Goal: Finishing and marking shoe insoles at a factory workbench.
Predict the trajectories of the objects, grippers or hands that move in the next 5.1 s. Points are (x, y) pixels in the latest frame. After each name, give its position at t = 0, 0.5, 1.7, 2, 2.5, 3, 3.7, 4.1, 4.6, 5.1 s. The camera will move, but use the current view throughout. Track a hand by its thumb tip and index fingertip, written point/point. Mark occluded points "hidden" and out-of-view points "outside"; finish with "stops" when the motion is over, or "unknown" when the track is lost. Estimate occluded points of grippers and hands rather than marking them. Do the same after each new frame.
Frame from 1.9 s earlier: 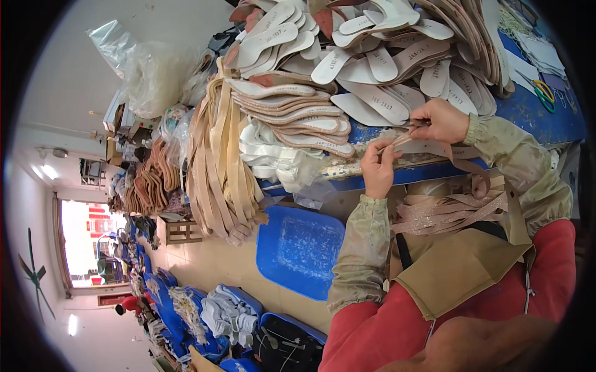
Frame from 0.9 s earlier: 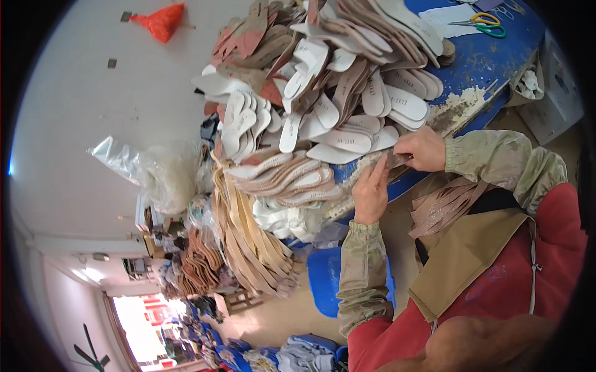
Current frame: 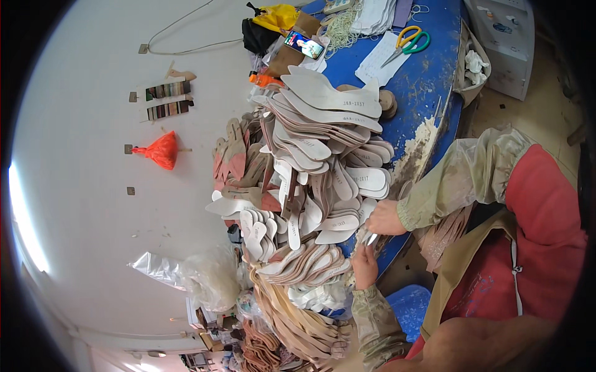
white pointed insole: (371, 239) (339, 240) (328, 254) (349, 250) (383, 261) (392, 251) (385, 262) (368, 259) stops
small metal thread snips: (347, 225) (345, 220) (386, 217) (380, 214) (370, 208) (388, 230) (403, 227) (398, 225) (405, 226) hidden
glittery rose-gold trim strip: (368, 233) (357, 234) (363, 231) (361, 228) (363, 239) (367, 242) (389, 248) (385, 243) stops
left hand: (371, 249)/(370, 239) (341, 234)/(334, 221) (323, 249)/(331, 248) (352, 246)/(353, 238) (379, 253)/(378, 250) (376, 241)/(375, 238) (392, 249)/(389, 246) (366, 246)/(363, 244) (361, 248)/(359, 245) (363, 257)/(365, 245)
right hand: (378, 226)/(381, 223) (348, 230)/(353, 224) (377, 235)/(376, 235) (367, 224)/(364, 224) (372, 229)/(373, 228) (390, 241)/(396, 239) (404, 241)/(407, 240) (398, 241)/(400, 241) (404, 241)/(406, 241) (398, 232)/(400, 231)

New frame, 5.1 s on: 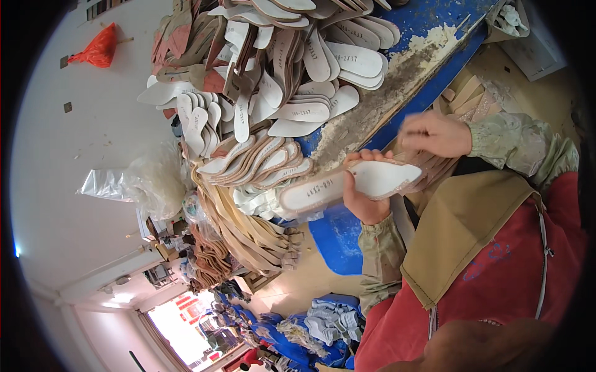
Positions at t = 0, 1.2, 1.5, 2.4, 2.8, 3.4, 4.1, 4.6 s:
white pointed insole: (352, 184) (321, 208) (333, 207) (372, 203) (363, 222) (355, 231) (507, 200) (503, 192)
small metal thread snips: hidden (398, 157) (397, 165) (379, 135) (384, 149) (405, 144) (455, 167) (455, 167)
glittery rose-gold trim strip: (389, 156) (374, 176) (370, 180) (400, 168) (400, 179) (383, 185) (437, 183) (436, 180)
left hand: (349, 175)/(355, 157) (345, 185)/(351, 174) (337, 180)/(342, 173) (393, 157)/(390, 143) (353, 170)/(358, 147) (336, 170)/(353, 168) (365, 172)/(397, 162) (370, 185)/(414, 166)
right hand: (408, 149)/(411, 148) (394, 172)/(404, 170) (397, 178)/(409, 176) (372, 151)/(384, 148) (367, 167)/(380, 164) (402, 167)/(410, 165) (455, 187)/(458, 187) (453, 185)/(455, 185)

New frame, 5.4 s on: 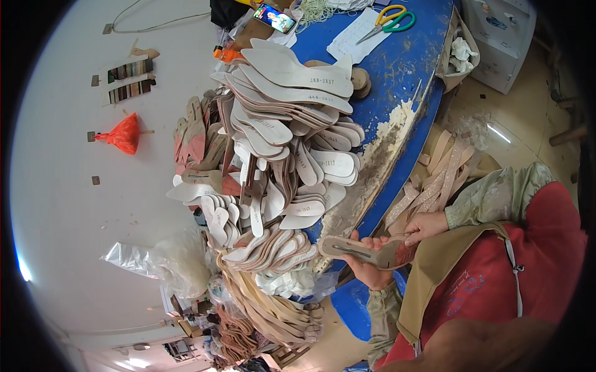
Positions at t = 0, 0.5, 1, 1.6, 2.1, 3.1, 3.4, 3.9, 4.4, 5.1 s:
white pointed insole: (368, 251) (249, 252) (248, 257) stops
white pointed insole: (300, 72) (300, 72) (300, 72) (300, 72) (304, 59) (307, 174) (339, 213) (326, 229) (327, 225) (325, 230)
small metal thread snips: (408, 233) (392, 194) (361, 237) (390, 41) (361, 8) hidden hidden (282, 246) (273, 243) (302, 237)
glittery rose-gold trim strip: (371, 244) (258, 239) (261, 256) stops
glittery rose-gold trim strip: hidden hidden hidden (394, 96) (383, 44) (376, 69) (300, 227) (292, 252) (299, 241) (307, 250)
left hand: (336, 254)/(352, 231) (258, 252)/(240, 242) (267, 248)/(249, 246) (219, 134)/(197, 114) (271, 36)/(263, 24) (257, 209)/(250, 198) (299, 245)/(293, 239) (294, 260)/(274, 257) (297, 257)/(285, 253) (298, 253)/(294, 250)
right hand: (409, 240)/(412, 241) (392, 200)/(391, 201) (367, 229)/(363, 227) (356, 81)/(350, 87) (344, 24)/(340, 25) (312, 24)/(313, 26) (294, 218)/(297, 219) (287, 252)/(290, 253) (285, 251)/(287, 252) (307, 245)/(308, 243)

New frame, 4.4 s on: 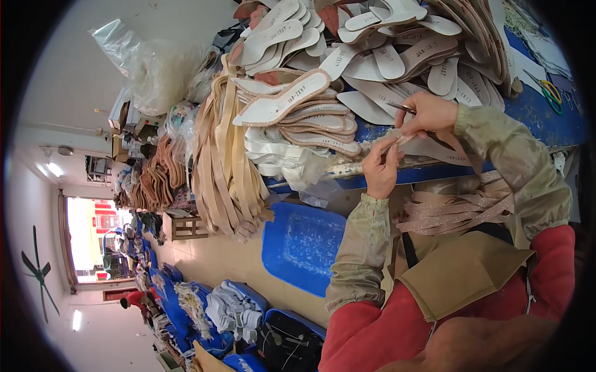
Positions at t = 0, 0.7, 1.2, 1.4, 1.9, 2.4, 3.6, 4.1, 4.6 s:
white pointed insole: (426, 149) (439, 150) (461, 158) (468, 152) (486, 157) (487, 138) (536, 168) (494, 222) (486, 214)
small metal thread snips: (403, 109) (451, 138) (474, 150) (480, 145) (494, 142) (505, 137) (548, 127) (557, 161) (500, 195)
glittery rose-gold trim strip: (438, 138) (446, 157) (465, 160) (472, 157) (489, 165) (492, 150) (538, 134) (517, 174) (478, 180)
left hand: (396, 151)/(384, 133) (431, 150)/(435, 142) (453, 156)/(459, 147) (461, 157)/(466, 149) (483, 153)/(481, 128) (483, 136)/(478, 123) (524, 184)/(518, 168) (497, 201)/(490, 197) (483, 187)/(479, 182)
right hand: (410, 132)/(410, 135) (449, 151)/(451, 150) (470, 156)/(473, 155) (477, 157)/(479, 156) (497, 155)/(498, 153) (501, 144)/(507, 148) (548, 153)/(540, 150) (548, 184)/(546, 185) (496, 204)/(501, 206)

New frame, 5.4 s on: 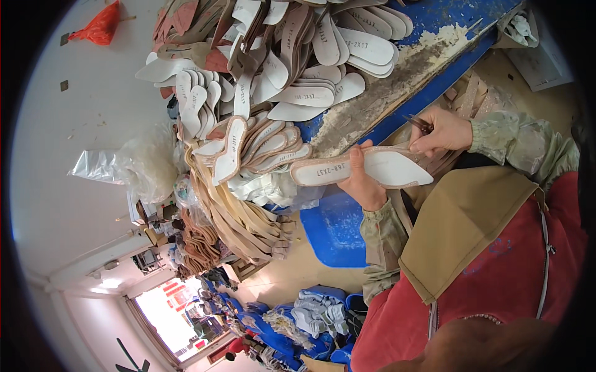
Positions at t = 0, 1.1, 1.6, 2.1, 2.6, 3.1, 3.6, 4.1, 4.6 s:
white pointed insole: (361, 168) (360, 173) (370, 178) (347, 185) (319, 200) (345, 202) (325, 190) (372, 201) (372, 211)
small metal thread snips: (419, 124) (432, 148) (434, 168) hidden hidden hidden hidden hidden hidden
glittery rose-gold trim strip: (396, 150) (410, 149) (412, 149) (386, 158) (355, 184) (364, 179) (359, 175) (367, 176) (365, 190)
left hand: (355, 149)/(353, 145) (359, 162)/(365, 150) (365, 168)/(368, 160) (341, 177)/(343, 165) (323, 193)/(326, 184) (345, 186)/(345, 181) (325, 178)/(329, 172) (348, 195)/(352, 170) (329, 192)/(330, 167)
right hand: (416, 150)/(419, 150) (431, 155)/(432, 147) (424, 160)/(418, 159) (407, 159)/(400, 156) (383, 190)/(394, 193) (380, 171)/(386, 174) (390, 166)/(384, 162) (356, 152)/(363, 154) (347, 168)/(359, 171)

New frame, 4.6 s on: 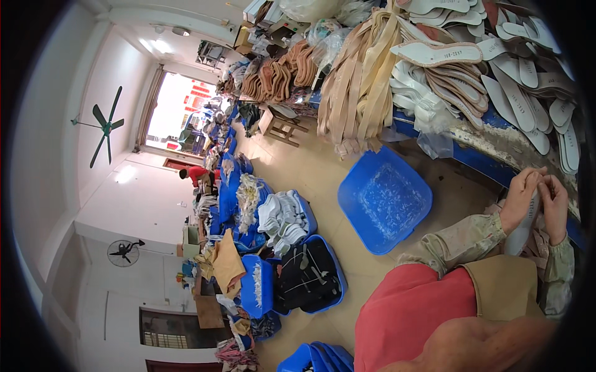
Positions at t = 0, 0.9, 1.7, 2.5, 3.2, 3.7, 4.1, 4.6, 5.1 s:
white pointed insole: (525, 219) (525, 205) (520, 203) (531, 184) (534, 172) (464, 56) (496, 68) stops
glittery rose-gold trim strip: (538, 205) (534, 205) (526, 204) (539, 206) (540, 207) (477, 64) (500, 74) stops
left hand: (538, 178)/(541, 169) (523, 152)/(533, 161) (511, 162)/(531, 173) (525, 159)/(541, 157) (535, 154)/(546, 158) (466, 65)/(462, 38) (498, 90)/(497, 69) (537, 244)/(549, 229) unknown
right hand: (542, 182)/(541, 192) (539, 219)/(538, 216) (528, 228)/(529, 234) (537, 228)/(535, 232) (536, 228)/(532, 231) (557, 214)/(555, 216) (554, 218)/(556, 219) unknown

